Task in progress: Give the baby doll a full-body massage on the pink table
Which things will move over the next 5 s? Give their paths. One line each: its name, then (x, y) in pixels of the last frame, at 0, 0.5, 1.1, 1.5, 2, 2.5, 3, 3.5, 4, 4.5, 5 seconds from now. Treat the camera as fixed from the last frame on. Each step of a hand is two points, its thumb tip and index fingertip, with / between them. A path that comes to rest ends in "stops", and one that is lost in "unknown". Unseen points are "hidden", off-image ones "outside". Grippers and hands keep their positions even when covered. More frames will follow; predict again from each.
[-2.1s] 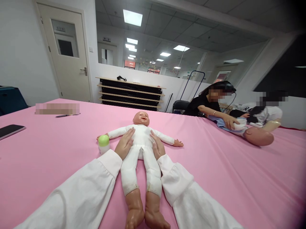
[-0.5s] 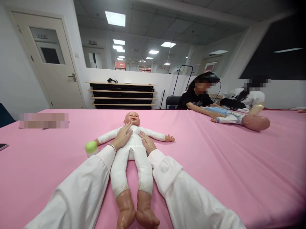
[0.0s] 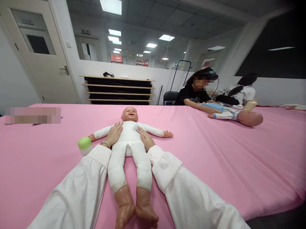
left hand: (122, 127)/(124, 123) (113, 130)/(115, 125) (113, 130)/(115, 125) (113, 130)/(115, 125) (113, 130)/(115, 125) (113, 129)/(115, 126) (114, 129)/(116, 125) (113, 129)/(116, 125) (113, 130)/(116, 126) (113, 130)/(115, 125) (135, 123)/(136, 121)
right hand: (139, 134)/(135, 129) (136, 134)/(130, 131) (127, 127)/(124, 125) (146, 130)/(144, 124) (161, 131)/(162, 127) (121, 126)/(118, 121) (120, 133)/(118, 130) (137, 129)/(134, 125) (155, 130)/(156, 127) (153, 130)/(153, 125) (154, 131)/(152, 127)

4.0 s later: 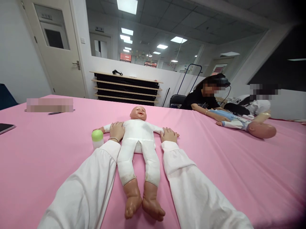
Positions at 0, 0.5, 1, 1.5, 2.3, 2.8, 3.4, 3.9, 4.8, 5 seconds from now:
left hand: (122, 127)/(124, 123) (122, 127)/(124, 123) (145, 123)/(145, 121) (127, 125)/(129, 121) (115, 128)/(114, 124) (115, 129)/(115, 125) (115, 128)/(115, 125) (116, 128)/(116, 125) (114, 126)/(114, 121) (128, 123)/(127, 115)
right hand: (162, 131)/(163, 128) (161, 131)/(160, 126) (161, 132)/(159, 128) (157, 133)/(159, 128) (158, 131)/(159, 128) (161, 132)/(159, 128) (159, 130)/(157, 124) (134, 135)/(130, 131) (152, 147)/(149, 138) (151, 148)/(149, 138)

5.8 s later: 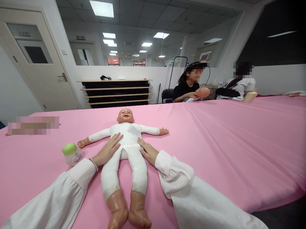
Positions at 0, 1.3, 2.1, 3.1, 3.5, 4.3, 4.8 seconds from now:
right hand: (137, 149)/(136, 140) (120, 206)/(112, 179) (132, 158)/(129, 141) (124, 202)/(113, 178) (128, 195)/(116, 174) (129, 189)/(118, 173) (129, 194)/(118, 171)

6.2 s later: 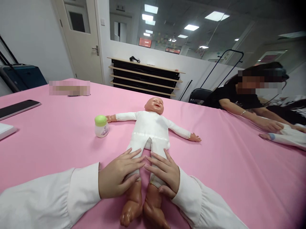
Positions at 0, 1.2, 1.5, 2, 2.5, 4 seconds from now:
left hand: (137, 174)/(149, 163) (136, 151)/(138, 135) (139, 174)/(150, 159) (138, 202)/(154, 206) (135, 158)/(141, 142) unknown
right hand: (156, 193)/(144, 165) (157, 192)/(143, 163) (158, 190)/(144, 163) (158, 191)/(145, 169) (161, 177)/(153, 150) (179, 123)/(175, 118)

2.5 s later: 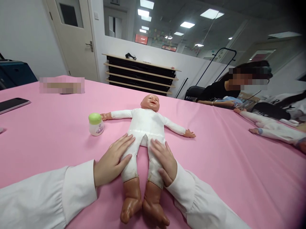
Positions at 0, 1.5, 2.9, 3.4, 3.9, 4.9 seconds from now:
right hand: (157, 172)/(149, 146) (175, 119)/(170, 115) (156, 104)/(158, 99) unknown

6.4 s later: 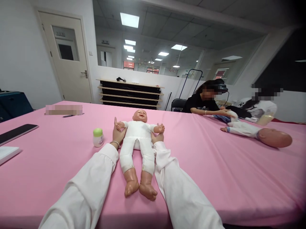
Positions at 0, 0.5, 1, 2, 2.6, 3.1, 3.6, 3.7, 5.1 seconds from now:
left hand: (126, 127)/(116, 117) (123, 136)/(126, 129) (125, 138)/(125, 128) (129, 118)/(120, 112) (130, 119)/(128, 112) (129, 120)/(129, 116) stops

